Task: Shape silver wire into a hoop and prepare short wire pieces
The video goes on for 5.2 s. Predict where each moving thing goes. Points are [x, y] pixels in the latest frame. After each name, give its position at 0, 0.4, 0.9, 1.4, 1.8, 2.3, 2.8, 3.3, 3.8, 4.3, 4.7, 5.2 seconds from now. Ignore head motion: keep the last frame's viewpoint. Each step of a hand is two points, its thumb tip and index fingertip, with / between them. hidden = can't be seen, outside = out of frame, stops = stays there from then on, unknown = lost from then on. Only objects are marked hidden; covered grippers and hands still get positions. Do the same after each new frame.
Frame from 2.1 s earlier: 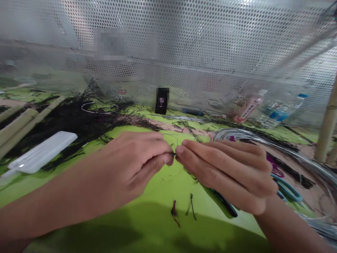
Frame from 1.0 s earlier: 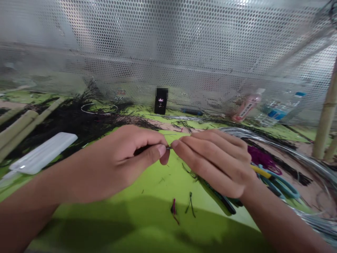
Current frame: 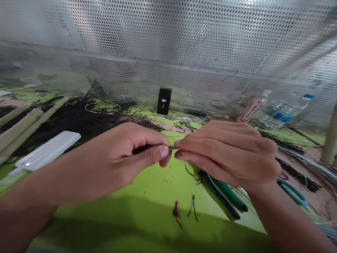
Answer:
silver wire hoop: [173, 148] [174, 153] [170, 138] [170, 142] [177, 146] [172, 145] [173, 146] [175, 148] [174, 153] [170, 140] [171, 145] [172, 148]
left hand: [170, 149]/[160, 168] [170, 154]/[160, 171] [166, 140]/[160, 156] [168, 143]/[159, 159] [169, 149]/[155, 165] [168, 146]/[158, 163] [170, 147]/[153, 161] [169, 149]/[156, 163] [170, 156]/[171, 161] [167, 146]/[156, 162] [168, 146]/[160, 164] [168, 151]/[158, 165]
right hand: [178, 153]/[176, 159] [174, 148]/[180, 161] [179, 139]/[177, 141] [179, 142]/[176, 142] [180, 146]/[178, 148] [182, 148]/[177, 150] [175, 147]/[176, 150] [175, 148]/[175, 154] [173, 149]/[174, 161] [183, 141]/[177, 146] [179, 147]/[179, 147] [175, 143]/[174, 148]

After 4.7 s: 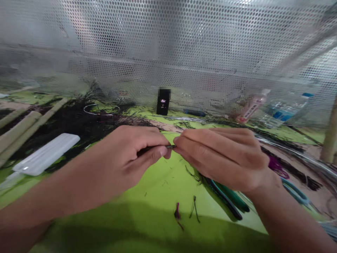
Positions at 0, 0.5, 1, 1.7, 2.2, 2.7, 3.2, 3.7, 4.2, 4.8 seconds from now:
silver wire hoop: [171, 147] [173, 150] [184, 134] [183, 132] [192, 152] [199, 156] [200, 157] [202, 159] [198, 154] [196, 144]
green-handled pliers: [220, 191] [220, 191] [207, 174] [209, 179] [195, 180] [194, 180] [194, 179] [195, 180] [192, 176] [190, 169]
left hand: [168, 148]/[161, 166] [169, 153]/[159, 167] [166, 141]/[176, 141] [169, 140]/[170, 152] [171, 157]/[171, 171] [174, 163]/[174, 178] [176, 164]/[175, 179] [175, 165]/[174, 183] [175, 160]/[174, 174] [178, 151]/[176, 161]
right hand: [180, 148]/[180, 148] [176, 144]/[175, 150] [206, 180]/[213, 174] [204, 192]/[193, 174] [193, 192]/[183, 175] [190, 196]/[184, 184] [182, 189]/[185, 187] [184, 189]/[187, 191] [178, 182]/[178, 185] [180, 184]/[180, 179]

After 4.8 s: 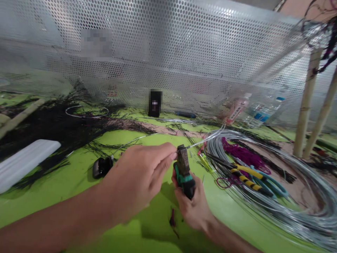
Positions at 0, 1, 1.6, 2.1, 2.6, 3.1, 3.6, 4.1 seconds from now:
silver wire hoop: [190, 147] [190, 151] [183, 146] [188, 152] [185, 145] [183, 147] [177, 132] [159, 111]
green-handled pliers: [184, 173] [191, 173] [182, 169] [180, 166] [175, 151] [171, 145] [172, 140] [169, 131]
left hand: [172, 156]/[171, 166] [172, 159]/[168, 176] [175, 157]/[163, 179] [179, 164]/[168, 187] [174, 157]/[161, 184] [165, 151]/[149, 187] [167, 142]/[157, 172] [184, 94]/[171, 97]
right hand: [175, 189]/[175, 184] [184, 186]/[173, 165] [184, 187]/[173, 166] [179, 175]/[172, 158] [172, 158]/[166, 140] [164, 149]/[156, 131] [163, 147]/[159, 135] [159, 141]/[159, 135]

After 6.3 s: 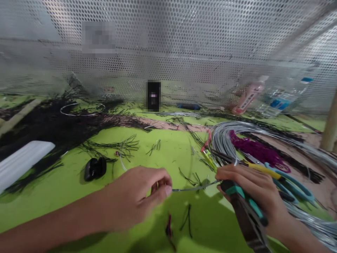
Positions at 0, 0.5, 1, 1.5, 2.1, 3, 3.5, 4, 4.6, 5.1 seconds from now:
silver wire hoop: [182, 190] [182, 193] [184, 172] [187, 156] [184, 140] [183, 138] [182, 136] [186, 140] [174, 174] [174, 175]
green-handled pliers: [246, 211] [251, 206] [237, 197] [223, 189] [176, 137] [174, 139] [177, 143] [189, 169] [206, 221] [203, 219]
left hand: [170, 187]/[169, 191] [177, 193]/[170, 198] [177, 171]/[174, 181] [177, 157]/[178, 161] [152, 138]/[162, 147] [149, 139]/[155, 151] [152, 143]/[155, 148] [153, 151]/[167, 150] [157, 182]/[167, 175] [159, 184]/[166, 174]

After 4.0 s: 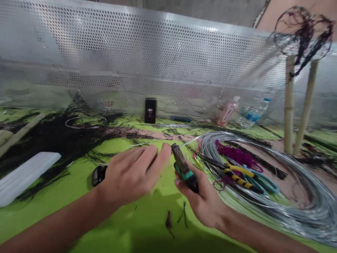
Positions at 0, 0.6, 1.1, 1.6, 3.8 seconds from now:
silver wire hoop: [180, 145] [173, 172] [173, 174] [170, 172] [165, 159]
green-handled pliers: [184, 169] [198, 208] [196, 210] hidden [217, 168]
left hand: [160, 152]/[169, 151] [161, 177]/[168, 173] [162, 180]/[167, 172] [162, 178]/[163, 177] [145, 155]/[161, 157]
right hand: [176, 181]/[179, 182] [195, 230]/[200, 238] [190, 228]/[191, 229] unknown

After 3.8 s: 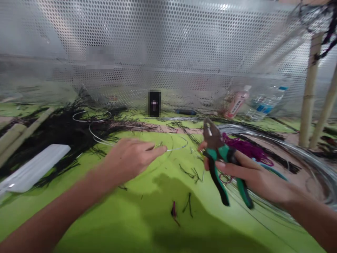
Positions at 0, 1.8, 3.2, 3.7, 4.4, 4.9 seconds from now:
silver wire hoop: [168, 150] [194, 141] hidden [182, 179] [152, 153] [149, 141]
green-handled pliers: [222, 159] [284, 145] hidden [244, 145] [181, 155] [178, 150]
left hand: [149, 146]/[164, 148] [133, 100]/[132, 96] [142, 142]/[142, 138] [143, 145]/[141, 144] [144, 142]/[143, 146] [131, 146]/[133, 149]
right hand: [207, 159]/[200, 153] [293, 116]/[274, 117] unknown

